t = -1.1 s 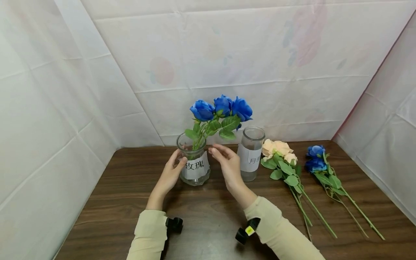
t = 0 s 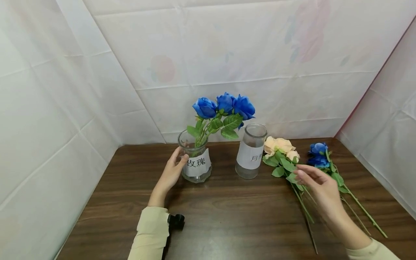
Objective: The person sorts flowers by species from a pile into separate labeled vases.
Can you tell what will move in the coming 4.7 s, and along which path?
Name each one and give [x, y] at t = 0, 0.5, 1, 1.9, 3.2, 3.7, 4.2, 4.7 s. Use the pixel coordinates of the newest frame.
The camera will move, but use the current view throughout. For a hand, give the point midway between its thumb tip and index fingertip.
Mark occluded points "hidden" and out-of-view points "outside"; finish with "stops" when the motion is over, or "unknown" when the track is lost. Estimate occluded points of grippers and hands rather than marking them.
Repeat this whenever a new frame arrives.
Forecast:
blue rose: [318, 149] [318, 149] [318, 149] [323, 150] [342, 107] [334, 100] [339, 104] [322, 96]
right hand: [293, 169] [338, 174] [347, 183] [353, 192] [314, 171] [277, 156] [254, 138] [235, 126]

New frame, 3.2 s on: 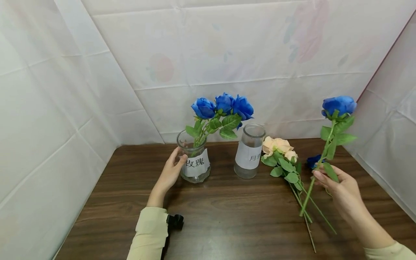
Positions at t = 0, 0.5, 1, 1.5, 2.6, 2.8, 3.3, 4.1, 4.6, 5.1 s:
blue rose: [339, 108] [332, 101] [337, 104] [319, 96] [264, 99] [255, 96] [249, 92] [251, 99] [241, 96] [238, 91]
right hand: [312, 170] [275, 156] [252, 139] [234, 126] [204, 131] [202, 131] [200, 127] [201, 132] [198, 131] [198, 128]

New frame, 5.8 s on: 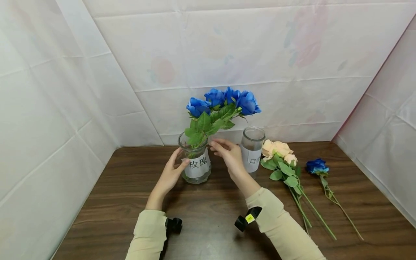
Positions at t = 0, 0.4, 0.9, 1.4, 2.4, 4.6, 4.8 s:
dark blue rose with thin stem: [317, 168] [317, 168] [317, 168] [317, 168] [317, 168] [327, 158] [339, 153]
right hand: [207, 141] [215, 150] [245, 159] [298, 166] [333, 191] [333, 199] [328, 195]

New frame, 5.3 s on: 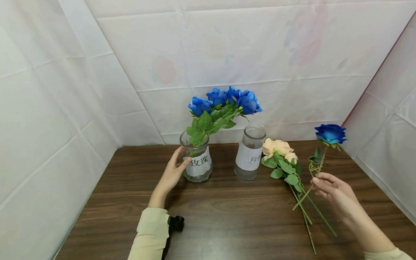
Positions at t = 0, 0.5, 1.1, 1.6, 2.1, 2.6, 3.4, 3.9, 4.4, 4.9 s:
dark blue rose with thin stem: [331, 135] [290, 120] [280, 103] [265, 97] [243, 107] [240, 98] [241, 104] [238, 99] [249, 119] [246, 116]
right hand: [310, 179] [271, 170] [241, 147] [219, 131] [206, 136] [207, 130] stops

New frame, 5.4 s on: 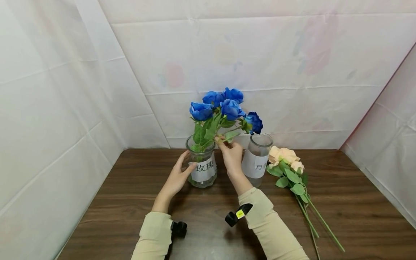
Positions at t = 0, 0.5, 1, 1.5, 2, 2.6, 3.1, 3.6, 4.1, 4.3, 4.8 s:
dark blue rose with thin stem: [253, 123] [256, 131] [255, 130] [246, 128] [241, 124] [243, 129] stops
right hand: [211, 139] [213, 143] [215, 145] [214, 140] [212, 139] [213, 141] [215, 149] [242, 160] [284, 174] [297, 179] [314, 192]

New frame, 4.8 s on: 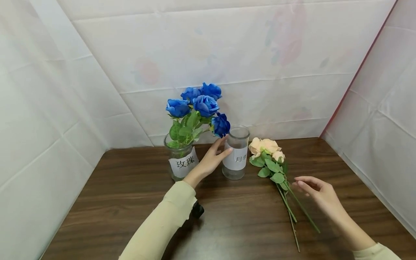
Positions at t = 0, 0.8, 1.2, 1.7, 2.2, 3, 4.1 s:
peach rose: [255, 147] [255, 147] [263, 127] [308, 79] [359, 46] [319, 62] [261, 95]
right hand: [291, 181] [287, 195] [286, 190] [275, 159] [273, 118] [247, 120] [253, 134]

